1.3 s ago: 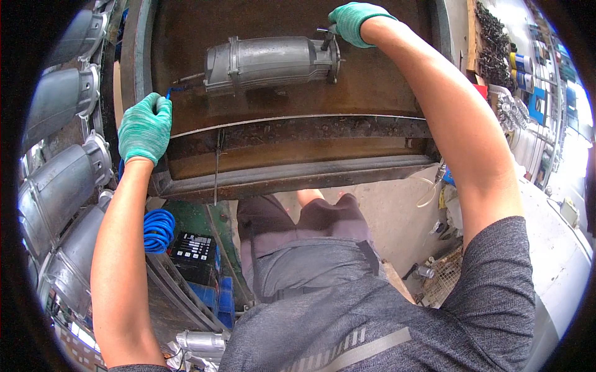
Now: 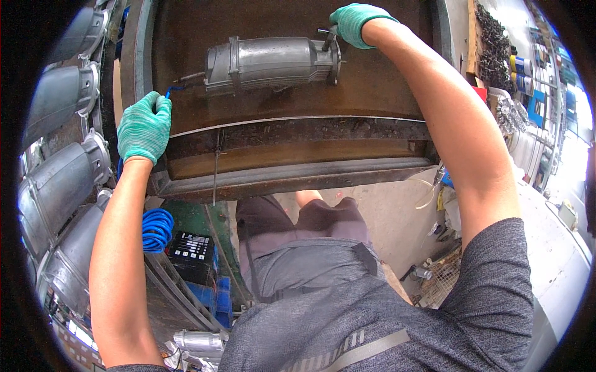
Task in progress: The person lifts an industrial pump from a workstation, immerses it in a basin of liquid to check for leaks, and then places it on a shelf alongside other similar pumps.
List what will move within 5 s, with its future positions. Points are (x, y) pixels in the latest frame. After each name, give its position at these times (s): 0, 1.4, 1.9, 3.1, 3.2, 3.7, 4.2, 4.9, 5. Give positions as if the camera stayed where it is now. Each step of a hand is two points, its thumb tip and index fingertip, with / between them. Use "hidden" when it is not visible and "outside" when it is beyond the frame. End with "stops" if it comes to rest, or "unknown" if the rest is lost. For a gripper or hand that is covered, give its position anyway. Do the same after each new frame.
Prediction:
silver pump with blue cable: (270, 63) (256, 65) (310, 46) (281, 187) (280, 181) (283, 172) (276, 167) stops
right hand: (344, 31)/(344, 33) (331, 52)/(333, 50) outside/(405, 15) (387, 177)/(378, 166) (383, 173)/(374, 156) (369, 182)/(368, 164) (367, 172)/(365, 158) (368, 174)/(362, 160) (366, 175)/(359, 161)

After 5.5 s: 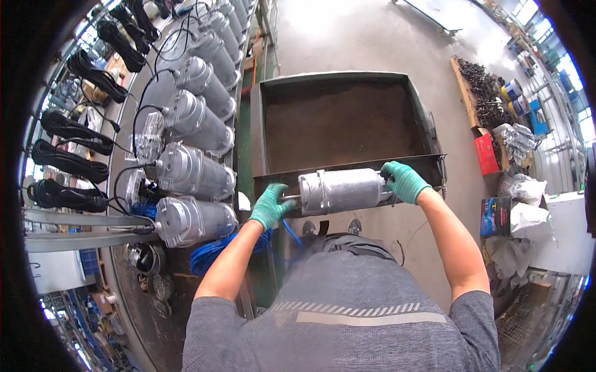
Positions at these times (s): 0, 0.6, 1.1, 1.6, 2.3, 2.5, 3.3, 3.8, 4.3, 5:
left hand: (290, 198)/(284, 189) (283, 197)/(283, 192) (280, 203)/(280, 200) (273, 192)/(277, 208) (309, 208)/(295, 181) stops
right hand: (388, 180)/(382, 175) (390, 182)/(384, 178) (391, 182)/(384, 177) (390, 181)/(384, 177) (399, 182)/(395, 181) (395, 183)/(393, 184) (396, 187)/(400, 184) (397, 187)/(391, 184) (399, 186)/(399, 176) (393, 183)/(388, 175)

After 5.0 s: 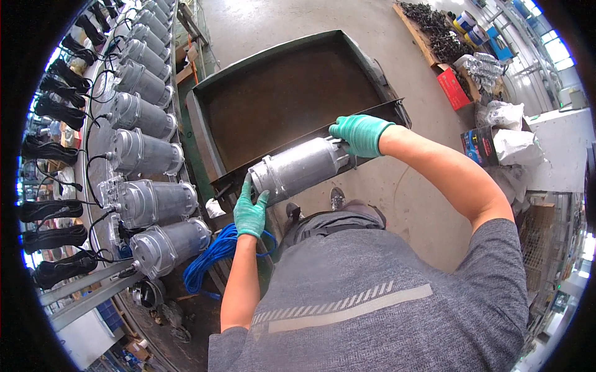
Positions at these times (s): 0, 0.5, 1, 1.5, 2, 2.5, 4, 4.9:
silver pump with blue cable: (297, 169) (299, 169) (298, 170) (298, 170) (295, 171) (304, 169) (437, 292) (486, 213)
coiled blue cable: (210, 257) (210, 257) (215, 254) (213, 256) (203, 297) (82, 283) (460, 190) (500, 183)
small metal test fitting: hidden hidden (415, 133) (405, 118) (404, 113) (404, 113) hidden hidden
right hand: (346, 143)/(339, 136) (350, 136)/(343, 131) (417, 124)/(419, 125) (399, 129)/(405, 128) (341, 153)/(340, 146) (351, 136)/(356, 148) (430, 314)/(423, 313) (482, 228)/(475, 235)

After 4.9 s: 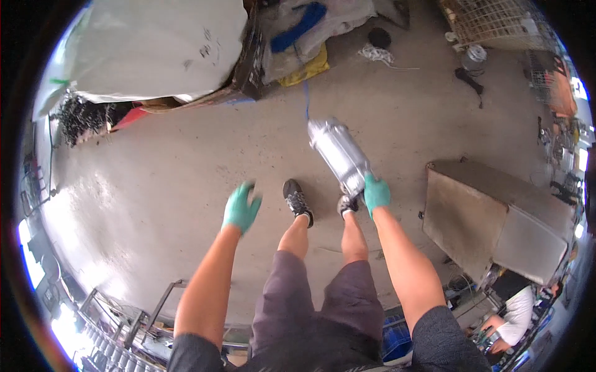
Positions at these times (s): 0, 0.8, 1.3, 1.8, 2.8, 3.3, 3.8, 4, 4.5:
silver pump with blue cable: (340, 155) (325, 104) (331, 98) stops
left hand: (259, 199)/(253, 185) (281, 319)/(279, 316) (317, 349)/(314, 347) (377, 327)/(376, 324) (383, 313)/(383, 307) outside outside outside outside
right hand: (368, 173)/(374, 183) (354, 119)/(351, 127) (383, 194)/(387, 194) (400, 153)/(398, 152) (297, 280)/(301, 274) (251, 332)/(254, 328) (244, 322)/(243, 319) (240, 333)/(239, 329) (236, 350)/(236, 347)

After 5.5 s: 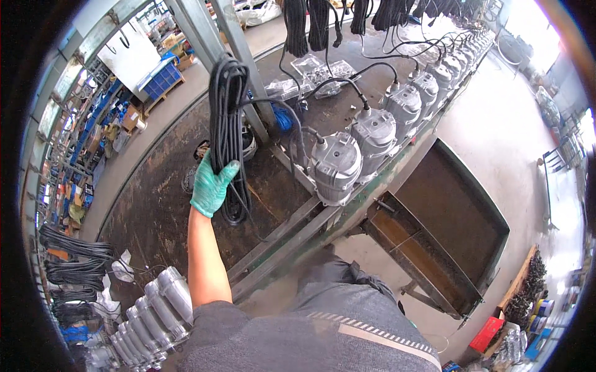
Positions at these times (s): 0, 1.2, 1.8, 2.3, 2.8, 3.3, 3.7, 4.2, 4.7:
silver pump with black cable: (335, 167) (382, 219) (418, 259) (416, 260) (415, 261) (418, 262) (418, 259) (416, 255) (414, 253)
coiled black cable: (228, 135) hidden (268, 177) stops
left hand: (238, 161)/(229, 145) (363, 161)/(363, 197) (399, 215)/(397, 222) (384, 247)/(378, 242) (381, 252)/(377, 248) (392, 240)/(393, 232) (406, 248)/(408, 226) (402, 239)/(414, 225) (399, 238)/(412, 224)
right hand: (398, 322)/(397, 323) (410, 271)/(404, 270) (452, 287)/(441, 291) (452, 282)/(447, 287) (453, 281)/(447, 288) (454, 280)/(451, 285) (453, 281)/(450, 285) (458, 319)/(462, 324) (459, 319)/(461, 320)

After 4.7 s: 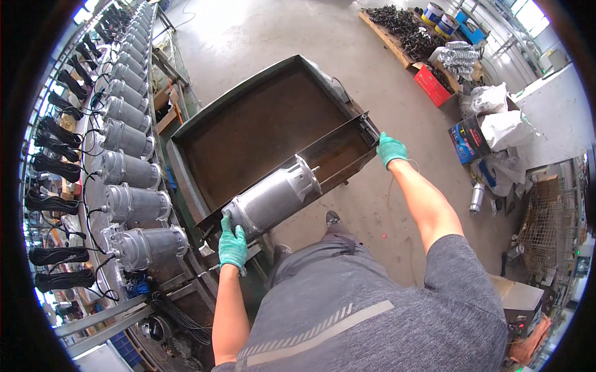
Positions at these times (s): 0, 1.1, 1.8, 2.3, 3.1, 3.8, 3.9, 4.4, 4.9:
small metal test fitting: (371, 129) (303, 170) (296, 167) (298, 168) (298, 170) (295, 168) (295, 167) (295, 168) (290, 168)
right hand: (381, 144)/(384, 140) (317, 174)/(310, 170) (313, 174)/(310, 171) (304, 172)/(316, 167) (303, 173)/(316, 166) (304, 169)/(309, 162) (298, 167)/(313, 166) (305, 170)/(308, 165) (313, 182)/(296, 174)

